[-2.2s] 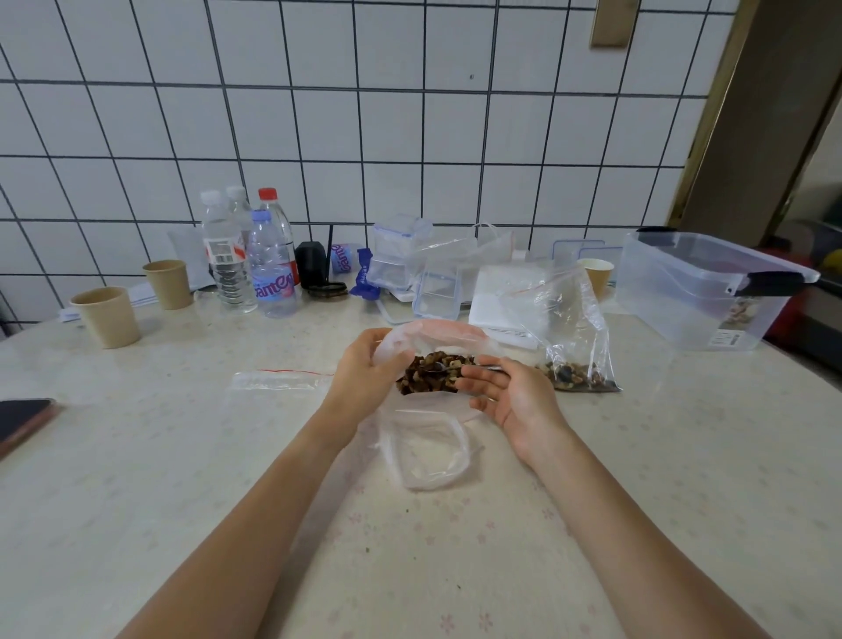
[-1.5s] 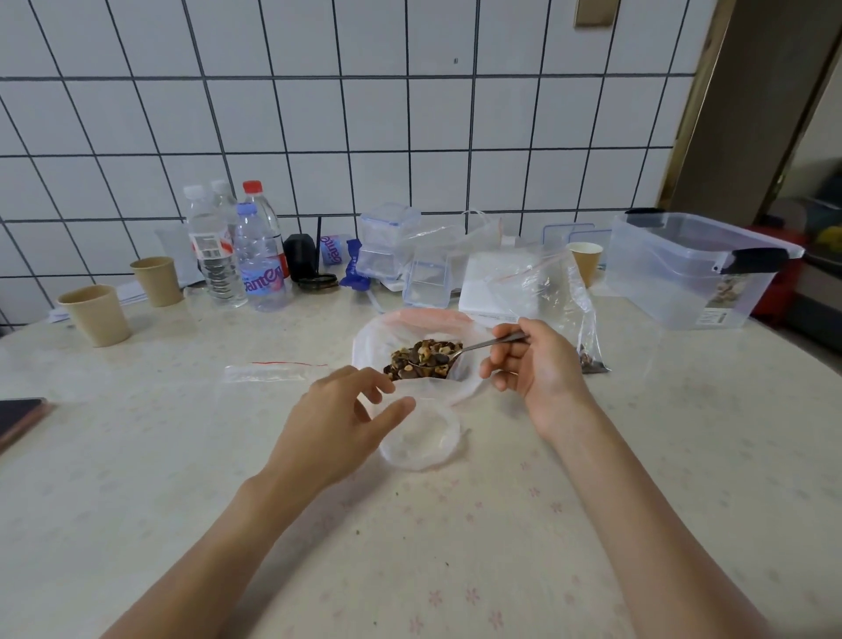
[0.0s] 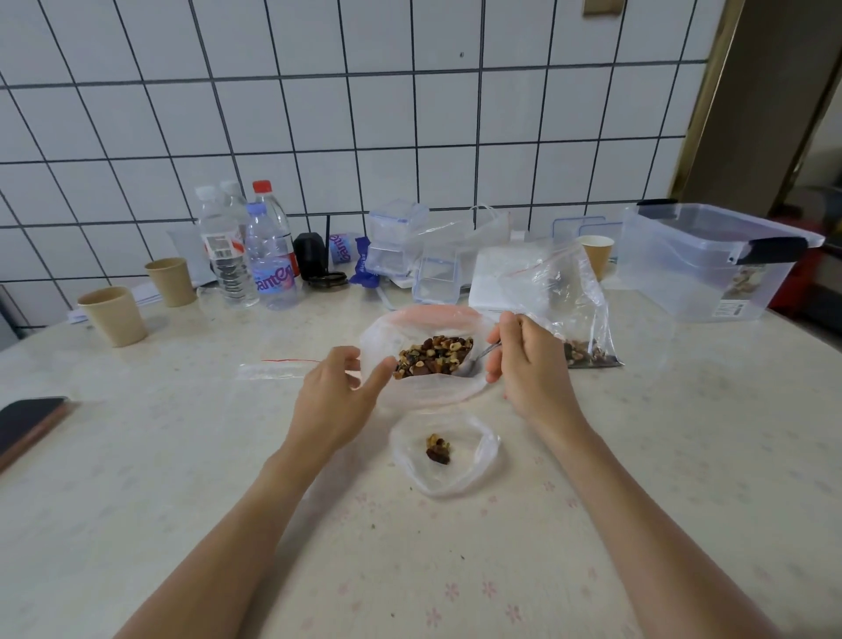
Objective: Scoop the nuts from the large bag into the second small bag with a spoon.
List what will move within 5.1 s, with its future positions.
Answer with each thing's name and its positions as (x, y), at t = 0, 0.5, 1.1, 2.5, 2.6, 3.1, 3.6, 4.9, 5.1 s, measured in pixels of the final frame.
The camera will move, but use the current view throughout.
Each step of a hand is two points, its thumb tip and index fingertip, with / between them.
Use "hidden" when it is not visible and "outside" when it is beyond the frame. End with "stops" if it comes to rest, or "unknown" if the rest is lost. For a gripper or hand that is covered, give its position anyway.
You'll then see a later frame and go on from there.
metal spoon: (482, 356) (467, 359) (470, 350) (479, 403) (473, 398) (480, 342) (458, 366) (475, 358) (481, 364)
left hand: (391, 356)/(362, 353) (392, 356)/(391, 343) (371, 341)/(369, 325) (410, 419)/(414, 422) (415, 418)/(418, 424) (377, 352)/(348, 361) (394, 394)/(390, 366) (414, 392)/(386, 428) (417, 420)/(401, 437)
right hand: (510, 314)/(491, 346) (483, 346)/(462, 357) (495, 343)/(470, 347) (481, 314)/(492, 372) (492, 307)/(492, 366) (532, 309)/(503, 334) (487, 336)/(469, 360) (513, 340)/(483, 357) (528, 340)/(497, 361)

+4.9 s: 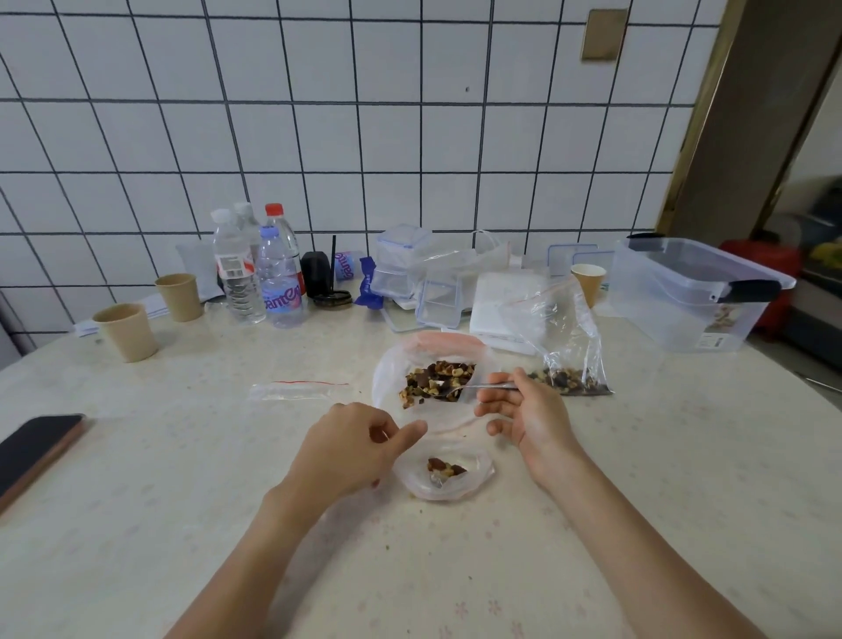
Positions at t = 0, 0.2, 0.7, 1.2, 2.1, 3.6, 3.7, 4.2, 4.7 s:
metal spoon: (479, 386) (485, 394) (487, 463) (504, 420) (454, 393) (478, 375) (483, 386) (495, 457) (500, 449)
left hand: (424, 421)/(396, 452) (425, 445)/(410, 461) (431, 430)/(429, 444) (411, 394)/(367, 439) (389, 392)/(387, 394) (387, 378)/(379, 389) (403, 392)/(391, 415) (437, 440)/(438, 450) (428, 438)/(429, 444)
right hand: (514, 371)/(486, 385) (529, 373)/(500, 392) (531, 445)/(502, 468) (569, 402)/(534, 420) (481, 368)/(463, 389) (525, 355)/(497, 373) (539, 362)/(510, 381) (544, 421)/(518, 452) (553, 413)/(528, 443)

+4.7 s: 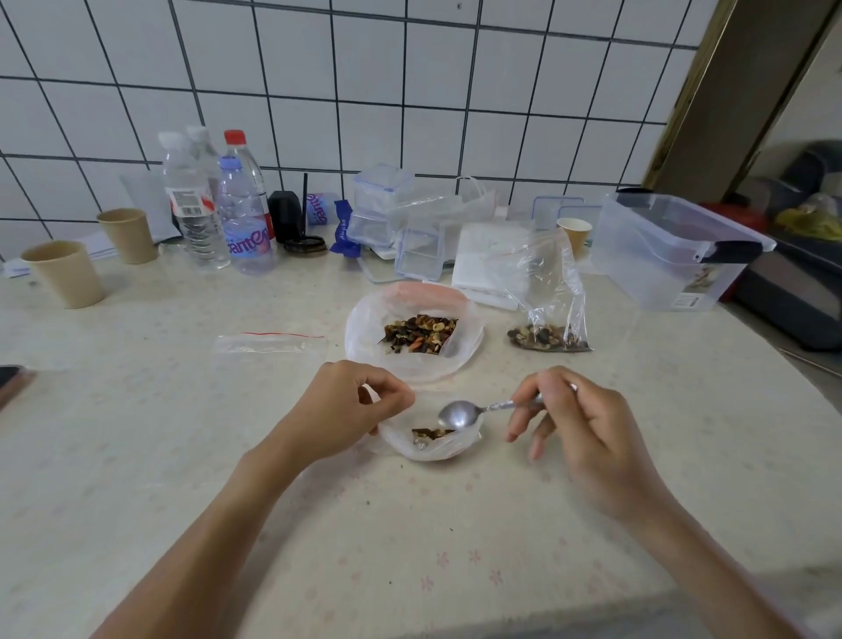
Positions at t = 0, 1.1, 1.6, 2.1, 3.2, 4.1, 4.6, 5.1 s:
metal spoon: (489, 408) (452, 343) (449, 338) (459, 342) (491, 391) (440, 446) (461, 400) (463, 340)
left hand: (411, 395)/(412, 400) (386, 308)/(384, 311) (387, 301)/(393, 295) (376, 303)/(388, 289) (403, 382)/(390, 417) (411, 386)/(412, 400) (394, 373)/(388, 406) (386, 325)/(344, 324)
right hand: (547, 373)/(518, 402) (482, 316)/(463, 338) (469, 328)/(450, 337) (488, 332)/(462, 341) (557, 361)/(522, 382) (481, 413)/(455, 445) (527, 349)/(495, 385) (516, 316)/(480, 335)

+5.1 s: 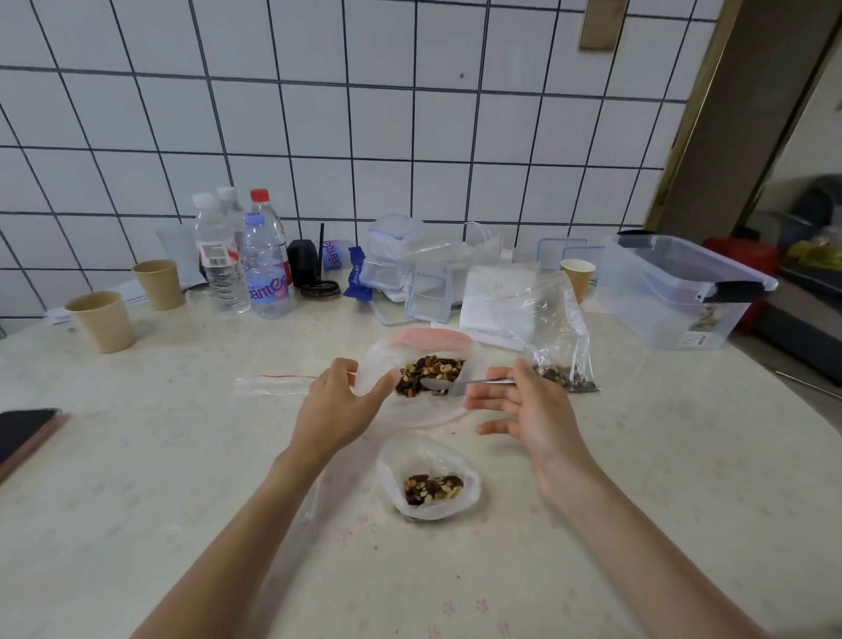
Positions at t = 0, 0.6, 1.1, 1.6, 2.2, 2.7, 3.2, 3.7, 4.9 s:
metal spoon: (467, 383) (446, 396) (449, 390) (443, 385) (459, 378) (487, 436) (480, 467) (485, 417) (433, 373)
left hand: (394, 368)/(355, 367) (396, 413)/(377, 386) (398, 413)/(382, 376) (374, 371)/(373, 365) (377, 366)/(350, 348) (409, 424)/(401, 441) (403, 430)/(406, 438) (393, 408)/(379, 412) (377, 358)/(380, 362)
right hand: (518, 360)/(484, 378) (479, 361)/(454, 391) (478, 369)/(454, 387) (468, 373)/(446, 380) (501, 364)/(471, 375) (558, 393)/(523, 422) (513, 471)/(500, 482) (554, 382)/(520, 410) (454, 363)/(435, 371)

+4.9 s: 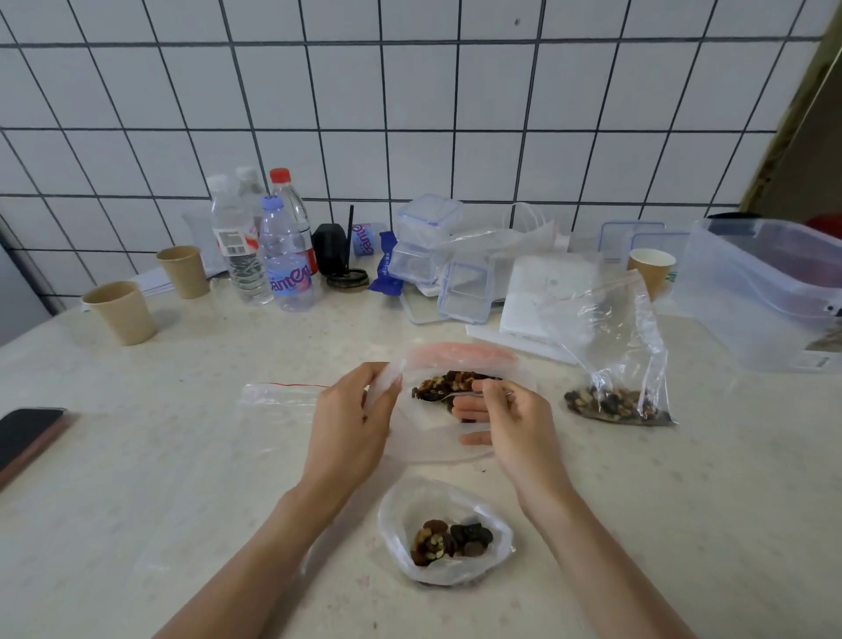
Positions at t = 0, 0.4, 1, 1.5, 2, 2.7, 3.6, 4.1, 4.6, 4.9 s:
metal spoon: (463, 394) (464, 393) (500, 400) (532, 462) (448, 567) (478, 394) (467, 399) (478, 402) (509, 400) (536, 464)
left hand: (395, 375)/(399, 379) (390, 374)/(394, 381) (385, 379)/(365, 358) (398, 454)/(394, 468) (395, 490)/(397, 502) (388, 380)/(352, 362) (406, 377)/(415, 375) (389, 369)/(399, 366) (390, 392)/(372, 361) (408, 455)/(395, 490)
right hand: (489, 384)/(466, 392) (509, 382)/(480, 391) (548, 376)/(509, 394) (634, 423)/(581, 453) (499, 548)/(465, 563) (542, 359)/(506, 386) (499, 392)/(475, 393) (513, 391)/(485, 397) (567, 382)/(526, 397) (621, 424)/(576, 454)

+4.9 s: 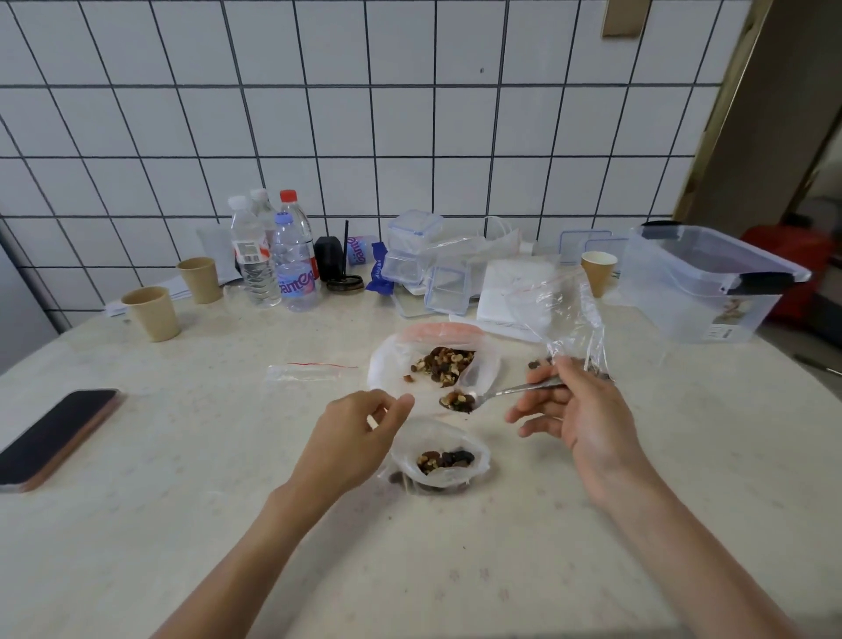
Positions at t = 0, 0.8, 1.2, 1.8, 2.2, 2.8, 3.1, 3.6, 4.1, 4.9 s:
metal spoon: (500, 393) (487, 436) (489, 380) (453, 369) (457, 368) (458, 364) (473, 366) (492, 397) (445, 450) (469, 362)
left hand: (409, 394)/(399, 424) (405, 410)/(408, 417) (380, 378)/(364, 381) (403, 355)/(399, 375) (402, 351)/(411, 353) (386, 356)/(398, 347) (389, 343)/(371, 334) (394, 395)/(394, 423) (409, 411)/(410, 426) (383, 348)/(354, 353)
right hand: (556, 360)/(526, 383) (526, 419)/(507, 439) (540, 351)/(513, 374) (471, 352)/(453, 366) (476, 359)/(459, 365) (484, 358)/(461, 365) (505, 352)/(478, 363) (545, 366)/(516, 388) (471, 451)/(459, 463) (521, 332)/(489, 356)

